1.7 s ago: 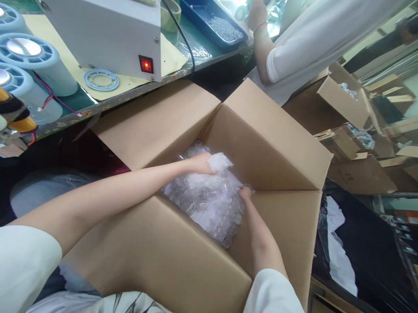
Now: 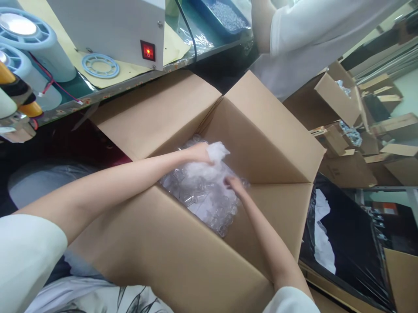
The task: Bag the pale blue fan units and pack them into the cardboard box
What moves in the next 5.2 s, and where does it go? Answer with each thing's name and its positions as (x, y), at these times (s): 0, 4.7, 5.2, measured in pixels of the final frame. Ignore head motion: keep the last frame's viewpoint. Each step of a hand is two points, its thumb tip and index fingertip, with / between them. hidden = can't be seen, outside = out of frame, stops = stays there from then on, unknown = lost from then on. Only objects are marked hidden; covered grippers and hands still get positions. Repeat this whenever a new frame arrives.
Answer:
bunch of crumpled white plastic wrap: (209, 163) hidden (196, 181)
right hand: (219, 175)/(219, 174) (211, 211)/(210, 211) (215, 201)/(218, 206)

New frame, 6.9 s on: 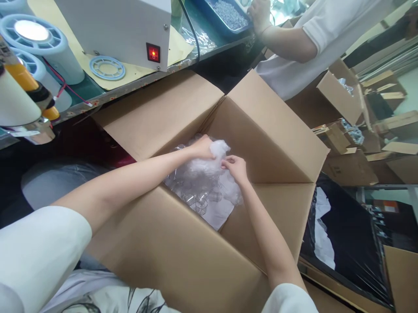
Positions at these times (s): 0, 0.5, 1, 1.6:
bunch of crumpled white plastic wrap: (210, 162) (213, 154) stops
left hand: (216, 158)/(217, 152) (222, 148)/(220, 147) (219, 155)/(222, 149) (223, 151)/(226, 143)
right hand: (219, 159)/(221, 160) (235, 151)/(236, 155) (236, 157)/(235, 159) (229, 136)/(226, 137)

